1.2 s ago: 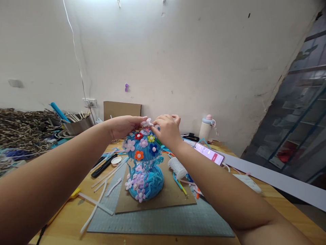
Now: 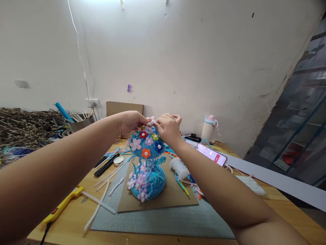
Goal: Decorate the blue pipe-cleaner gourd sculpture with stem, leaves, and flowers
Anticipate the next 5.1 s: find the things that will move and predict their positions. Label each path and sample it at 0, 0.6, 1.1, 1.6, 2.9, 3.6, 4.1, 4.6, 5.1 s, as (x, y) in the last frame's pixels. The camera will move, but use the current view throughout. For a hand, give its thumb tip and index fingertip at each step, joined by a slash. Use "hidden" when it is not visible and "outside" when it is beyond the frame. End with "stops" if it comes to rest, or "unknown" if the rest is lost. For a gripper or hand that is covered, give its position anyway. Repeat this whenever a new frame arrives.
left hand: (155, 122)/(151, 124) (154, 120)/(153, 122) (154, 123)/(152, 124) (156, 120)/(154, 123) (155, 115)/(154, 123) (123, 173)/(116, 165) (131, 199)/(126, 181) (132, 181)/(138, 167) (130, 169)/(127, 159)
right hand: (155, 121)/(155, 127) (155, 121)/(156, 127) (155, 121)/(156, 127) (155, 120)/(157, 124) (160, 138)/(158, 137) (159, 147)/(158, 147) unknown

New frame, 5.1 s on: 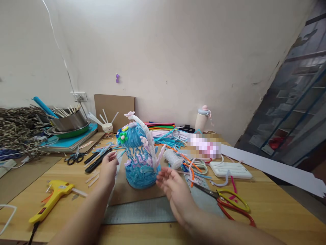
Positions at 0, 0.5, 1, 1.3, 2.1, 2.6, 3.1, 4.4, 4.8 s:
blue pipe-cleaner sculpture with flowers: (140, 152) (139, 151) (140, 150) (148, 149) (155, 151) (158, 149) (154, 151) (150, 150) (147, 149)
left hand: (120, 164)/(118, 154) (148, 202)/(161, 193) (148, 202)/(160, 188) (147, 202)/(157, 190) (147, 202)/(157, 194) (146, 189)/(160, 181) (175, 123)/(179, 119) (160, 172)/(160, 166) (162, 159)/(158, 156)
right hand: (164, 179)/(163, 169) (153, 149)/(155, 147) (154, 152)/(155, 152) (159, 153)/(161, 152) (168, 165)/(169, 160) (170, 164)/(172, 160) (168, 163)/(170, 164) (169, 133)/(172, 135) (162, 131)/(166, 134)

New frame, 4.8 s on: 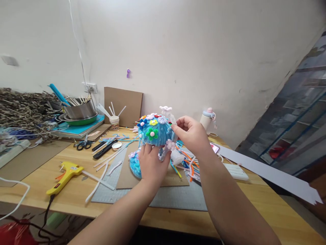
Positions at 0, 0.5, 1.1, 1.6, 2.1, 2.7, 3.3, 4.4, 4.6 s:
left hand: (168, 151)/(164, 148) (169, 149)/(165, 148) (165, 149)/(164, 152) (164, 149)/(163, 152) (164, 149)/(164, 152) (171, 145)/(165, 141) (172, 137)/(163, 135) (170, 136)/(165, 138) (170, 136)/(166, 141)

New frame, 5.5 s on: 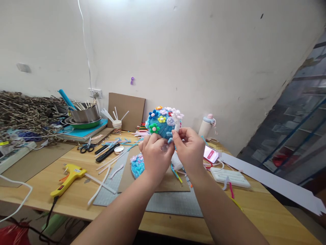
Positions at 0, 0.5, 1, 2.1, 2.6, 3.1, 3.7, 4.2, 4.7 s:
blue pipe-cleaner sculpture with flowers: (157, 141) (154, 143) (153, 147) (149, 149) (149, 149) (151, 148) (154, 148) (148, 147) (149, 148)
left hand: (173, 142)/(169, 146) (172, 141)/(168, 146) (149, 136)/(149, 130) (136, 161)/(135, 152) unknown
right hand: (175, 131)/(176, 135) (171, 129)/(173, 134) (165, 126)/(168, 128) (163, 182)/(161, 173) (164, 165)/(162, 164) unknown

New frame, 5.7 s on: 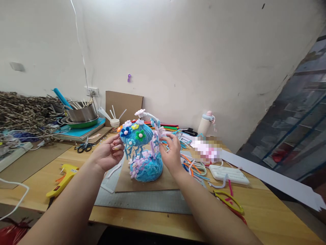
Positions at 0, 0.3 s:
right hand: (161, 144)/(160, 139) (155, 139)/(155, 131)

